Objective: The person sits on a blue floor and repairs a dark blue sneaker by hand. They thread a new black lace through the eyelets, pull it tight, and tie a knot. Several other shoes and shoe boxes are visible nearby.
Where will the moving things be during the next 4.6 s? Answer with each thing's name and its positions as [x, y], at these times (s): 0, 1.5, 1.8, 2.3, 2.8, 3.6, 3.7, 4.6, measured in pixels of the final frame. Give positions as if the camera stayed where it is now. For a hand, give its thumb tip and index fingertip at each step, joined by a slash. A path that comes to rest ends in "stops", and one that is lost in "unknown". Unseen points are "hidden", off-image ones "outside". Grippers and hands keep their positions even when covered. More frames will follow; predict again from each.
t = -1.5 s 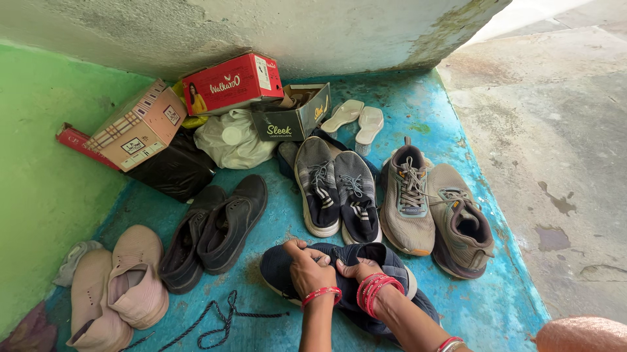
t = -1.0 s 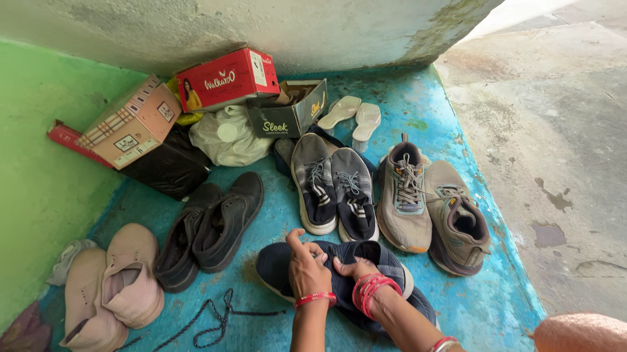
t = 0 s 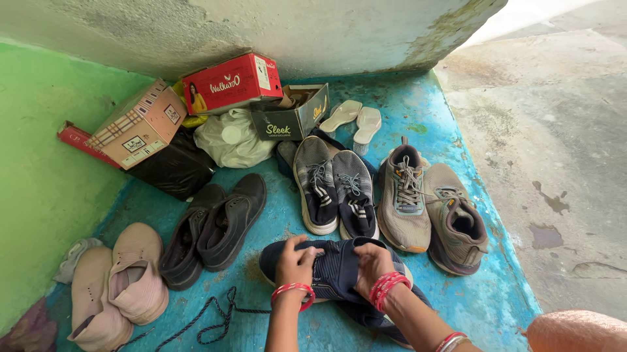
dark blue knit sneaker: [333, 268] [331, 277] [313, 276] [297, 284] [296, 292] [297, 291] [300, 285] [304, 287]
black sneaker lace: [317, 264] [311, 271] [298, 269] [277, 280] [280, 286] [293, 259] [299, 251] [292, 263]
left hand: [311, 249]/[305, 238] [279, 267]/[263, 272] [262, 273]/[248, 284] [242, 295]/[222, 306] [259, 277]/[259, 274] [280, 264]/[282, 262] [271, 260]/[276, 259] [284, 264]/[280, 270]
right hand: [356, 248]/[344, 249] [339, 260]/[337, 264] [332, 249]/[333, 256] [424, 199]/[432, 204] [314, 262]/[314, 264] [318, 231]/[313, 239] [326, 217]/[320, 229] [310, 265]/[306, 261]

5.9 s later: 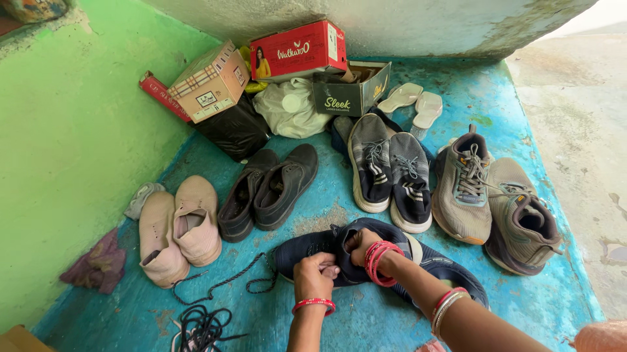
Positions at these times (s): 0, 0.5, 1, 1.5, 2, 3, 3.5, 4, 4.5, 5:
dark blue knit sneaker: [340, 254] [379, 228] [376, 232] [369, 236] [367, 235] [357, 232] [355, 238] [353, 235] [349, 237] [350, 241]
black sneaker lace: [325, 244] [380, 213] [367, 216] [358, 216] [356, 217] [351, 213] [347, 219] [340, 218] [336, 221] [333, 227]
left hand: [337, 267]/[335, 258] [396, 235]/[377, 192] [377, 239]/[371, 214] [374, 248]/[373, 221] [368, 242]/[368, 223] [360, 236]/[359, 220] [350, 242]/[352, 229] [347, 241]/[349, 228] [346, 249]/[345, 231] [339, 254]/[340, 239]
right hand: [358, 259]/[349, 252] [397, 242]/[388, 233] [388, 242]/[380, 231] [381, 237]/[374, 225] [374, 240]/[368, 230] [367, 235]/[362, 229] [366, 244]/[360, 230] [363, 245]/[355, 229] [351, 231]/[350, 230] [341, 239]/[345, 231]

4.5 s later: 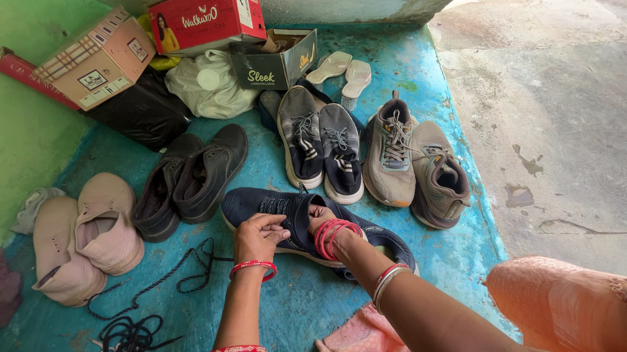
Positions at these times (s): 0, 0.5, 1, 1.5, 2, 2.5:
left hand: [287, 234]/[284, 216] [281, 240]/[281, 225] [284, 238]/[283, 227] [280, 230]/[280, 221] [282, 250]/[281, 232] [283, 245]/[283, 232]
right hand: [295, 214]/[293, 213] [285, 223]/[289, 215] [299, 220]/[300, 221] [301, 231]/[298, 220] [298, 239]/[292, 236] [304, 238]/[295, 235]

